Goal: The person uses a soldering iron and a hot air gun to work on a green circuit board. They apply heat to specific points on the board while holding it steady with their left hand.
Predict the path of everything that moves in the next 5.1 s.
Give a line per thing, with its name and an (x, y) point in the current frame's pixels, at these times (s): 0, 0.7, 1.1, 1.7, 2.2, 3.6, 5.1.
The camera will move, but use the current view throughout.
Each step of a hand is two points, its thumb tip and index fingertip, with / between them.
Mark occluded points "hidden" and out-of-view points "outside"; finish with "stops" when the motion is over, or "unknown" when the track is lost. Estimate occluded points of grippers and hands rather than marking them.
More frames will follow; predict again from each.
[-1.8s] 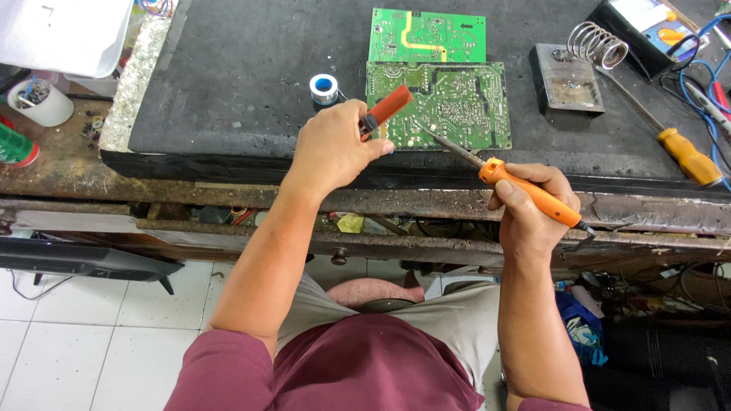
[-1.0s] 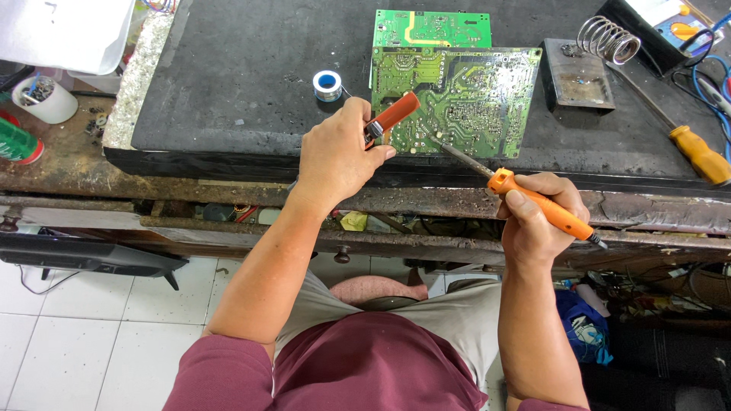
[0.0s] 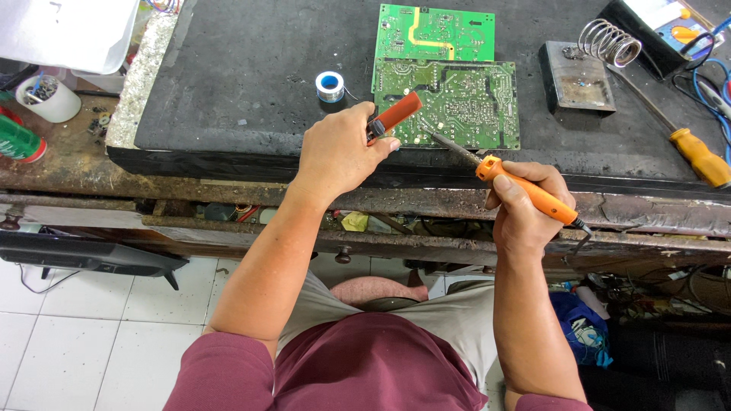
orange soldering iron: (512, 183) (511, 184) (496, 194) (506, 186) (508, 183) (492, 199) (498, 196)
right hand: (500, 178)/(510, 169) (491, 184)/(504, 171) (476, 192)/(491, 179) (489, 184)/(502, 171) (491, 181)/(504, 165) (471, 195)/(486, 180) (479, 194)/(497, 178)

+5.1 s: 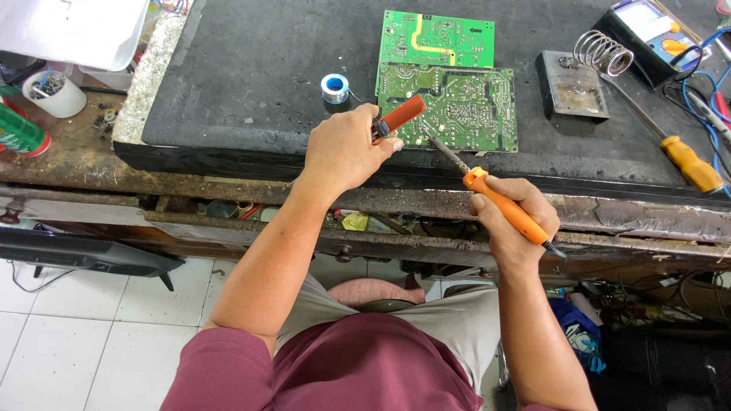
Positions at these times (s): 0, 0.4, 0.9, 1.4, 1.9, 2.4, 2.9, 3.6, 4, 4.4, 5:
orange soldering iron: (496, 196) (505, 189) (505, 188) (512, 180) (522, 151) (530, 101) (508, 177) (505, 185) (503, 186) stops
red and black desoldering pump: (380, 128) (380, 128) (380, 128) (382, 127) (382, 128) (381, 127) (382, 128) (383, 128) (382, 127) (382, 128) (387, 62)
left hand: (394, 144)/(375, 114) (394, 143)/(375, 114) (395, 143)/(376, 113) (392, 144)/(376, 116) (398, 143)/(371, 139) (397, 144)/(370, 138) (393, 145)/(376, 117) (393, 143)/(375, 116) (393, 141)/(375, 115) (393, 142)/(375, 115) (400, 83)/(398, 72)
right hand: (477, 194)/(495, 179) (486, 191)/(501, 173) (488, 189)/(504, 173) (497, 179)/(510, 164) (501, 153)/(510, 142) (508, 113)/(510, 99) (484, 175)/(500, 156) (486, 182)/(502, 167) (482, 184)/(499, 168) (485, 182)/(502, 166) (482, 185)/(492, 171)

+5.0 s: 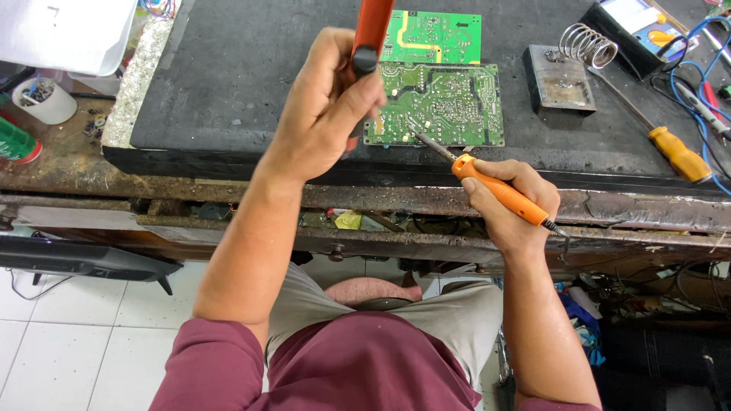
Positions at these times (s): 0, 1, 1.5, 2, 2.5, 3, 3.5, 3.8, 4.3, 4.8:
orange soldering iron: (487, 183) (485, 183) (485, 183) (484, 184) (485, 184) (491, 187) (533, 193) (500, 177) stops
red and black desoldering pump: (364, 59) (384, 34) (386, 35) (386, 27) (383, 38) (408, 40) (374, 118) (352, 120) (360, 123) (361, 126)
left hand: (379, 80)/(376, 70) (399, 28)/(402, 27) (405, 37)/(402, 16) (402, 35)/(408, 18) (396, 39)/(403, 18) (420, 58)/(428, 41) (371, 137)/(395, 159) (353, 124)/(370, 143) (376, 147)/(358, 118) (374, 148)/(359, 120)
right hand: (469, 180)/(479, 167) (466, 180)/(477, 169) (467, 182)/(476, 171) (466, 182)/(476, 171) (466, 183)/(476, 171) (472, 184)/(484, 172) (521, 187)/(534, 181) (488, 174)/(499, 163) (491, 177)/(502, 169) (486, 181)/(498, 171)

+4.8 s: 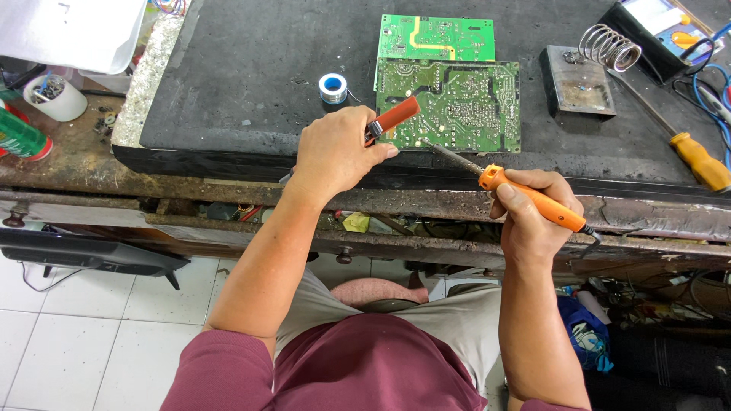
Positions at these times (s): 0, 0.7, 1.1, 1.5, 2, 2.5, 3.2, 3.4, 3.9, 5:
orange soldering iron: (515, 190) (510, 195) (509, 195) (503, 199) (496, 207) (501, 202) (499, 204) (498, 203) (504, 200) (497, 205)
red and black desoldering pump: (373, 129) (372, 129) (341, 81) (337, 77) (385, 119) (405, 126) (408, 131) (408, 131) (386, 113) (373, 31)
blue spool of solder wire: (332, 88) (332, 88) (340, 87) (348, 87) (400, 105) (419, 107) (419, 112) (419, 113) (397, 96) hidden
left hand: (387, 151)/(371, 123) (388, 152)/(372, 122) (359, 105)/(343, 64) (351, 98)/(333, 88) (394, 130)/(399, 97) (400, 126)/(418, 97) (404, 131)/(419, 104) (405, 132)/(419, 105) (398, 113)/(400, 87) (391, 44)/(391, 26)
right hand: (502, 187)/(513, 176) (493, 194)/(509, 180) (490, 197)/(503, 185) (484, 202)/(496, 189) (480, 207)/(495, 192) (487, 203)/(503, 187) (484, 204)/(500, 187) (481, 205)/(497, 189) (486, 203)/(497, 187) (480, 208)/(494, 195)

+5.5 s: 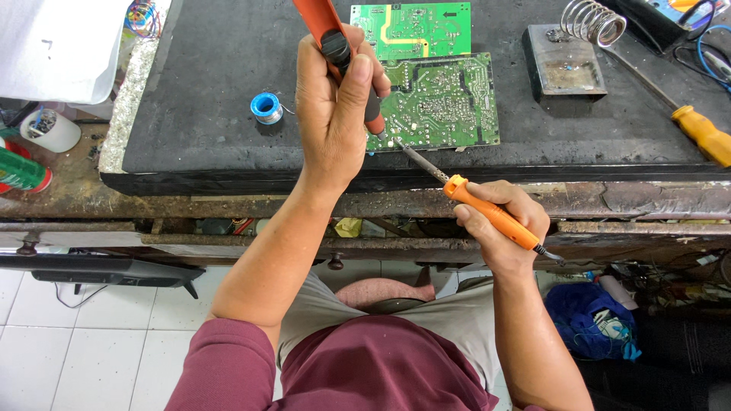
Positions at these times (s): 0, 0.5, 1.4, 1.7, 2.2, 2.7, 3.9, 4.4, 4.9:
orange soldering iron: (475, 203) (475, 203) (476, 203) (475, 204) (474, 206) (556, 204) (488, 189) (480, 197) (488, 182)
red and black desoldering pump: (337, 50) (339, 50) (342, 50) (343, 50) (355, 57) (346, 119) (338, 143) stops
left hand: (361, 63)/(361, 48) (360, 62)/(364, 46) (363, 62)/(367, 48) (364, 64)/(367, 50) (376, 71)/(381, 60) (379, 139)/(380, 115) (364, 150)/(341, 120) stops
right hand: (458, 209)/(473, 193) (458, 208)/(472, 193) (457, 209)/(472, 194) (457, 210)/(471, 194) (457, 212)/(470, 194) (549, 205)/(560, 195) (475, 190)/(488, 175) (462, 199)/(475, 182) (470, 180)/(481, 163)

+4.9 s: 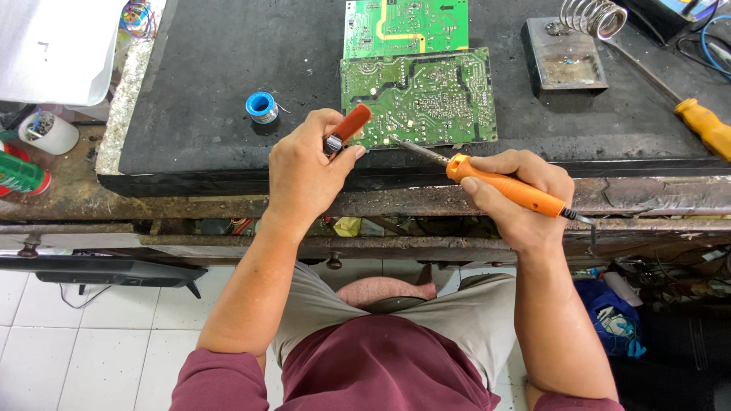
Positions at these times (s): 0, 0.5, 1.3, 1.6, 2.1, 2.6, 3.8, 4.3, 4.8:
orange soldering iron: (487, 180) (463, 205) (478, 192) (477, 192) (477, 191) (475, 194) (488, 181) (489, 177) (491, 171)
red and black desoldering pump: (332, 144) (293, 50) (340, 38) (341, 38) (341, 39) (346, 43) (341, 131) stops
left hand: (359, 148)/(339, 124) (319, 71)/(313, 45) (360, 53)/(362, 26) (362, 54)/(364, 30) (361, 53)/(363, 31) (365, 58)/(369, 33) (361, 149)/(336, 109) stops
right hand: (468, 179)/(480, 161) (448, 203)/(461, 195) (460, 193)/(470, 179) (460, 195)/(469, 182) (460, 192)/(470, 178) (458, 193)/(467, 181) (472, 179)/(489, 165) (472, 176)/(488, 163) (476, 167)/(490, 157)

